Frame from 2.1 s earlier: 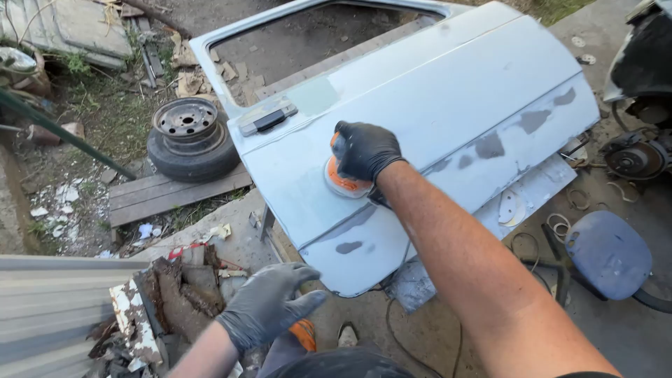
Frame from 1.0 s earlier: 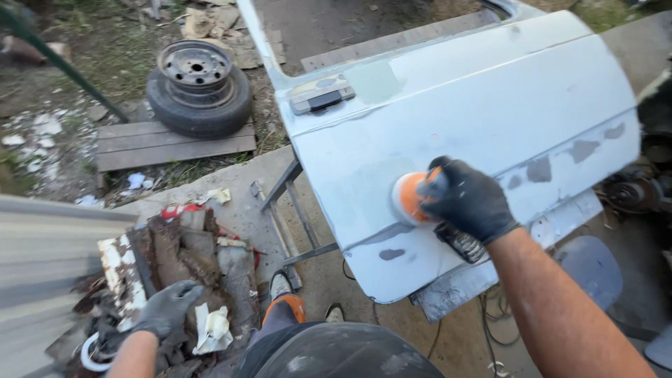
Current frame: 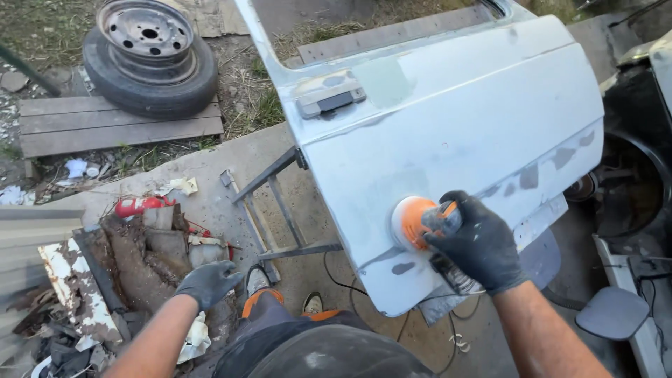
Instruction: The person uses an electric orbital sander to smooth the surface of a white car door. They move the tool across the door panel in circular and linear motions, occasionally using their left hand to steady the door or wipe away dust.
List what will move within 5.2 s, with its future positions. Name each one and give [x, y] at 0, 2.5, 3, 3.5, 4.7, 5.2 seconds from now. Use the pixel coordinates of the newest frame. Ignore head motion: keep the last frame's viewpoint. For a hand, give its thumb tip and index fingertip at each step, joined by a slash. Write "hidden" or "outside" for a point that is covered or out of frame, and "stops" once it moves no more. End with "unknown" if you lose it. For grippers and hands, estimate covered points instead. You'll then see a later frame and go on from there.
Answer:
orange and black orbital sander: [430, 228] [475, 229] [481, 223] [472, 214] [468, 217] [474, 217]
left hand: [242, 273]/[235, 268] outside unknown
right hand: [428, 234]/[442, 205] [480, 217]/[479, 200] [484, 214]/[481, 191] [475, 204]/[476, 184] [464, 222]/[482, 196] [465, 217]/[488, 191]

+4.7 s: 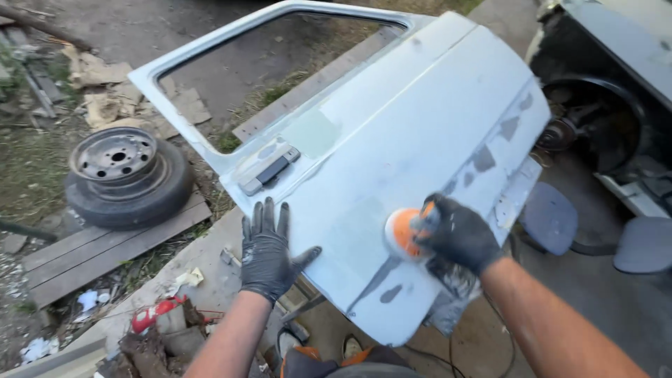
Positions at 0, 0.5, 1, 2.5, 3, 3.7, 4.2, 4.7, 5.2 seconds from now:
orange and black orbital sander: [418, 235] [422, 234] [413, 237] hidden hidden [412, 235] [414, 218] [407, 226] [395, 225]
left hand: [321, 250]/[286, 207] [325, 221]/[294, 186] [323, 220]/[294, 187] outside/[35, 327] outside outside [240, 305]/[224, 299] [307, 216]/[282, 193] [312, 205]/[280, 183]

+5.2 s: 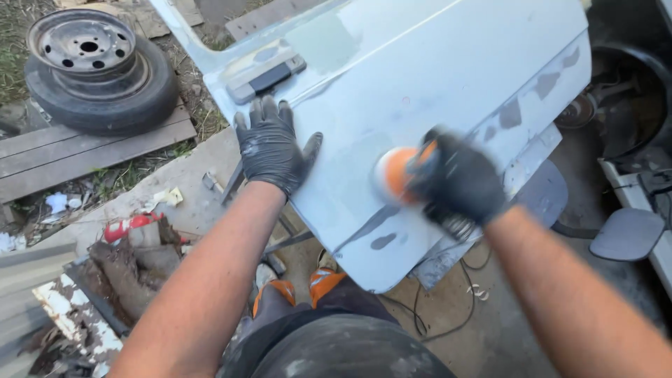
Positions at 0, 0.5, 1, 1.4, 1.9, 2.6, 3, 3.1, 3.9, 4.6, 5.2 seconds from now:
orange and black orbital sander: [413, 177] [384, 211] [412, 189] [402, 203] [419, 196] [432, 181] [391, 141] [383, 160] [418, 152] [404, 130] [399, 155]
right hand: [408, 183]/[424, 152] [384, 210]/[400, 175] [408, 204]/[425, 167] [405, 213]/[419, 183] [413, 210]/[432, 171] [426, 187]/[448, 155] [383, 145]/[399, 114] [380, 165]/[395, 130] [410, 158]/[433, 126] [401, 134]/[414, 108] [388, 154]/[405, 126]

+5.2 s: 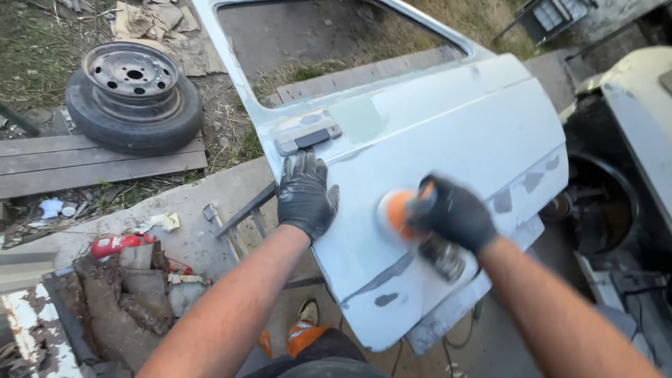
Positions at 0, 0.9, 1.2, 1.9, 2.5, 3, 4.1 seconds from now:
orange and black orbital sander: [412, 217] [403, 223] [408, 213] [399, 220] [403, 227] [426, 224] [422, 242]
left hand: [336, 187]/[319, 165] [337, 186]/[320, 164] [336, 185]/[318, 163] [336, 186]/[319, 163] [336, 186]/[318, 164] [335, 185]/[318, 162] [471, 269]/[444, 198]
right hand: [403, 215]/[419, 193] [399, 220]/[414, 194] [408, 205]/[420, 184] [398, 205]/[410, 189] [404, 224]/[420, 198] [420, 223]/[435, 202] [426, 195]/[416, 186]

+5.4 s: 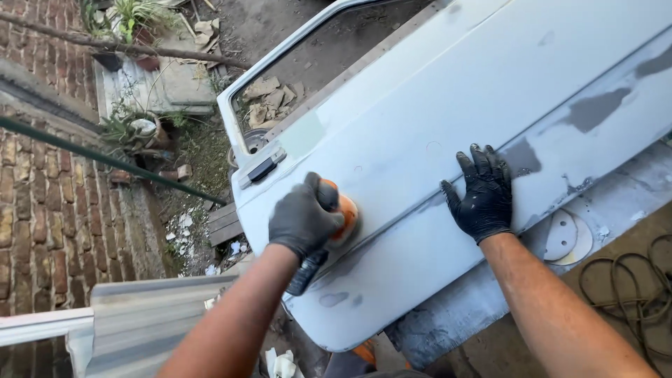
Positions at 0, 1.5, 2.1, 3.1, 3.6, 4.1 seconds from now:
orange and black orbital sander: [327, 215] [297, 210] [302, 210] [296, 214] [316, 217] [297, 217]
left hand: [334, 209]/[313, 191] [310, 197]/[292, 183] [316, 199]/[296, 186] [309, 206]/[291, 185] [322, 209]/[307, 191] [309, 204]/[294, 188]
right hand: [443, 185]/[459, 154] [446, 185]/[460, 155] [446, 186]/[460, 154] [445, 187]/[460, 154] [445, 186]/[460, 154] [461, 193]/[496, 150]

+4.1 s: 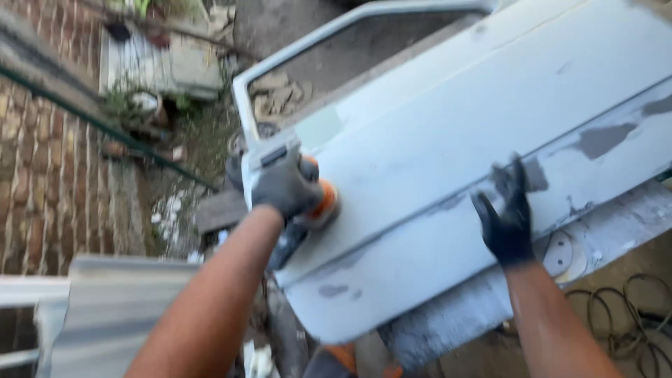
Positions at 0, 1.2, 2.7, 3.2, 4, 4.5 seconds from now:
orange and black orbital sander: [310, 202] [313, 196] [329, 201] [317, 193] [309, 198] [336, 213]
left hand: [324, 190]/[310, 173] [316, 188]/[311, 173] [338, 195]/[327, 179] [331, 188]/[319, 175] [321, 182]/[306, 167] [343, 211]/[329, 193]
right hand: [471, 198]/[510, 162] [611, 266]/[579, 221] [451, 186]/[478, 155] stops

